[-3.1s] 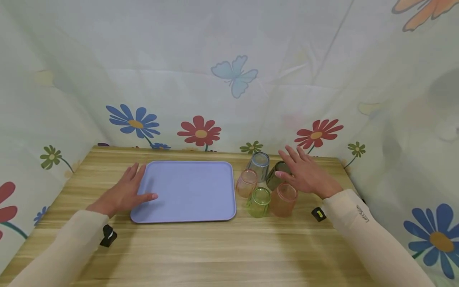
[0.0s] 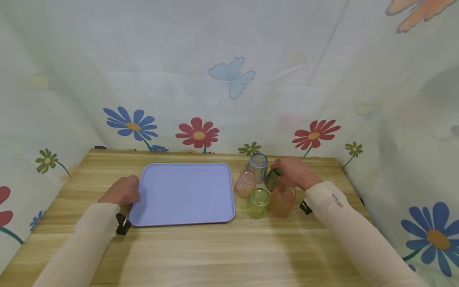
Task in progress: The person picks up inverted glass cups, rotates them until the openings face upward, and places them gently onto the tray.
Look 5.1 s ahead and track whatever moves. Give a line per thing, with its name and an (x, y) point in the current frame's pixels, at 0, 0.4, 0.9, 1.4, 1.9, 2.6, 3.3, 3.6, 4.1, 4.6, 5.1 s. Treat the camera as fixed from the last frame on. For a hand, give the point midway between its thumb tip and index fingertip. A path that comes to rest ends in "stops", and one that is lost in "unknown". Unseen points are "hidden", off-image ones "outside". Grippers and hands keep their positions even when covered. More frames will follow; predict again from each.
smoky gray glass cup: (275, 179) (275, 178) (275, 178) (276, 177) (277, 177) (278, 176) (280, 175) (280, 175) stops
right hand: (270, 173) (269, 174) (270, 172) (271, 172) (272, 170) (272, 170) (275, 168) stops

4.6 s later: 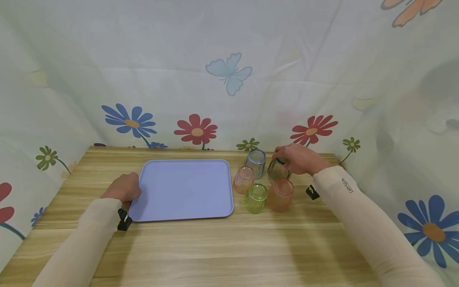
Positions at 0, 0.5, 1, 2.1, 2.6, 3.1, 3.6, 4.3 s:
smoky gray glass cup: (279, 169) (280, 168) (280, 166) (282, 162) (282, 161) (282, 160) stops
right hand: (273, 162) (273, 161) (273, 159) (275, 155) (276, 153) (276, 152) (277, 150) (278, 149)

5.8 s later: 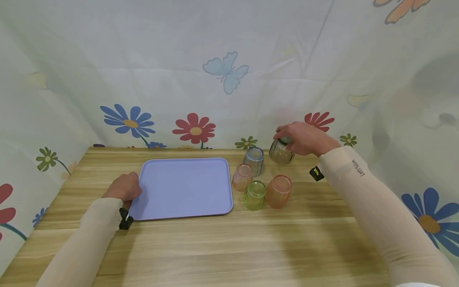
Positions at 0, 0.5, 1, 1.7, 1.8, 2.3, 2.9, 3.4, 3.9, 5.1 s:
smoky gray glass cup: (282, 151) (282, 150) (281, 150) (278, 150) (278, 150) (276, 151) (274, 150) (272, 149) (269, 148) (264, 148)
right hand: (276, 143) (276, 143) (274, 143) (271, 143) (271, 143) (269, 143) (267, 142) (264, 142) (262, 140) (256, 140)

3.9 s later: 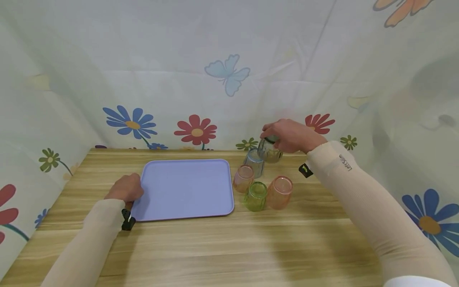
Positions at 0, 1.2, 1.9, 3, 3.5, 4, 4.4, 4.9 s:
smoky gray glass cup: (270, 149) (265, 149) (260, 149) (254, 150) (251, 151) (246, 152) (242, 153) (237, 153)
right hand: (263, 141) (257, 141) (253, 142) (246, 141) (244, 142) (239, 143) (235, 145) (229, 144)

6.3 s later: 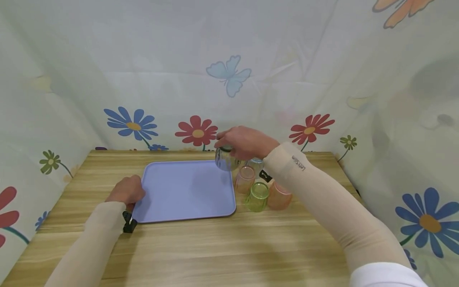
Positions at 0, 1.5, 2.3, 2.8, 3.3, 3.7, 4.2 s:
smoky gray glass cup: (227, 158) (215, 159) (209, 161) (208, 162) (204, 162) (200, 162) (198, 163)
right hand: (219, 150) (207, 154) (201, 157) (199, 157) (196, 158) (191, 157) (189, 157)

